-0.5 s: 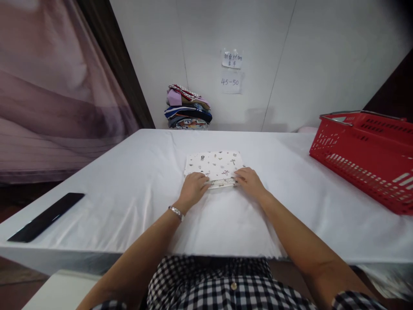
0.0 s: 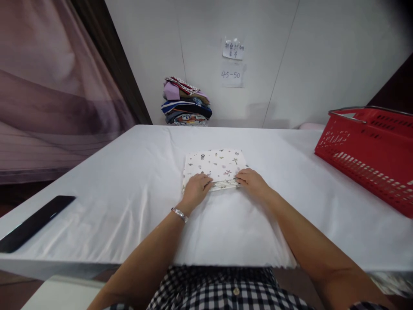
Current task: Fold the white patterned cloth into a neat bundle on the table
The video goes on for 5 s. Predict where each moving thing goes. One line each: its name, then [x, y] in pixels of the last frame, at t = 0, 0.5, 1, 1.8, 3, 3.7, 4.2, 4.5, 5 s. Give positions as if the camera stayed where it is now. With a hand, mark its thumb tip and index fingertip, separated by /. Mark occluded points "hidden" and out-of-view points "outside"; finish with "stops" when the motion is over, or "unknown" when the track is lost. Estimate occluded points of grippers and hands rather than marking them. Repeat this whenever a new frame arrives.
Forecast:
right hand: [238, 179]/[233, 180] [238, 178]/[234, 180] [237, 182]/[233, 182] [238, 179]/[235, 181] [240, 183]/[235, 184] [240, 180]/[234, 180] [240, 188]/[234, 183] [239, 186]/[234, 182] [241, 179]/[235, 177]

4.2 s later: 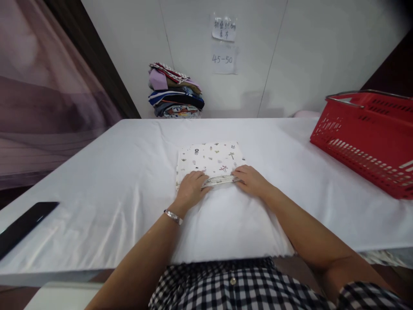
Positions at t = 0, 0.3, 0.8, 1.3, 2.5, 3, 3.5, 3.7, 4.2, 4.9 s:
left hand: [211, 186]/[210, 180] [209, 184]/[209, 177] [205, 177]/[207, 174] [207, 182]/[208, 177] [181, 186]/[189, 179] [198, 184]/[197, 172] [210, 183]/[215, 174] [212, 185]/[216, 175] [173, 168]/[175, 171] [182, 179]/[173, 185]
right hand: [236, 181]/[230, 176] [236, 179]/[231, 176] [238, 172]/[232, 170] [241, 176]/[233, 172] [246, 178]/[239, 176] [246, 177]/[238, 178] [237, 172]/[231, 165] [216, 185]/[211, 171] [218, 189]/[210, 178] [219, 189]/[211, 178]

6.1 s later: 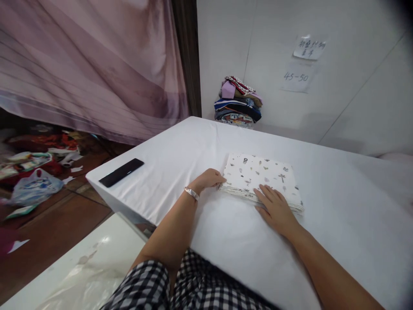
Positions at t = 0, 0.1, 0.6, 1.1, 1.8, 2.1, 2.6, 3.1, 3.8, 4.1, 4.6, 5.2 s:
left hand: [225, 182]/[218, 183] [225, 183]/[218, 185] [227, 184]/[219, 186] [228, 183]/[218, 185] [227, 180]/[220, 182] [227, 185]/[218, 188] [229, 184]/[220, 186] [229, 182]/[220, 180] [229, 181]/[224, 176] [227, 185]/[222, 178] [227, 188]/[221, 190] [227, 185]/[222, 187]

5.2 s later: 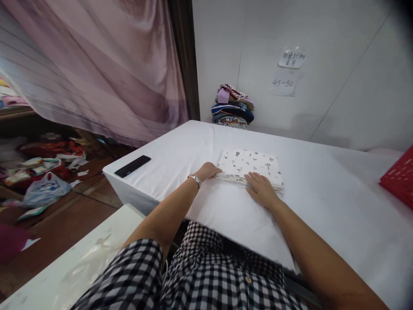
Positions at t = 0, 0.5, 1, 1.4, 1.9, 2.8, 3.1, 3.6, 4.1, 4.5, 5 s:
left hand: [221, 173]/[217, 174] [221, 174]/[216, 176] [222, 172]/[219, 174] [222, 170]/[218, 169] [219, 170]/[215, 167] [240, 176]/[243, 176] [240, 177]/[242, 176] [240, 176]/[242, 179] [237, 172]/[233, 178] [235, 173]/[234, 177] [236, 162]/[233, 154]

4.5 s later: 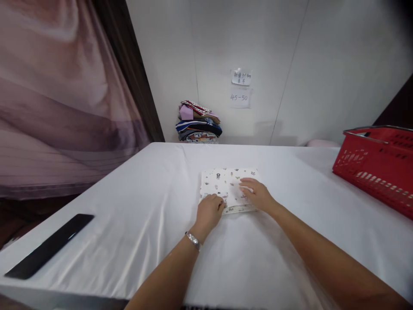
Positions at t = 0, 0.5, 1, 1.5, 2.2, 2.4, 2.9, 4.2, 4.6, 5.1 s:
white patterned cloth: [231, 189] [233, 190] [233, 190] [233, 190] [233, 190] [233, 190] [233, 190] [234, 188] [236, 189] [241, 194]
left hand: [224, 203]/[224, 207] [222, 188]/[215, 179] [221, 193]/[213, 183] [225, 179]/[215, 170] [224, 180]/[213, 172] [224, 180]/[213, 172] [223, 179]/[213, 172] [220, 180]/[214, 172] [210, 192]/[200, 186] [215, 194]/[204, 189]
right hand: [242, 188]/[237, 186] [228, 194]/[227, 183] [244, 180]/[245, 173] [243, 181]/[244, 173] [227, 181]/[227, 173] unknown

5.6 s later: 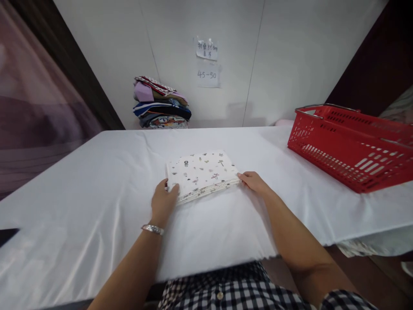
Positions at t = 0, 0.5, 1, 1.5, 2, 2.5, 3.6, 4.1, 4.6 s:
left hand: [177, 184]/[169, 179] [177, 185]/[168, 179] [177, 185]/[169, 179] [178, 185]/[169, 179] [192, 191]/[190, 184] [193, 191]/[195, 191] [194, 191]/[196, 193] [193, 191]/[196, 195] [191, 190]/[191, 197]
right hand: [237, 174]/[243, 183] [241, 173]/[240, 175] [240, 181]/[238, 176] [241, 181]/[240, 180] [238, 179]/[235, 176] [235, 180]/[229, 178] [230, 180]/[225, 180] [231, 183]/[225, 183] [226, 187]/[219, 185]

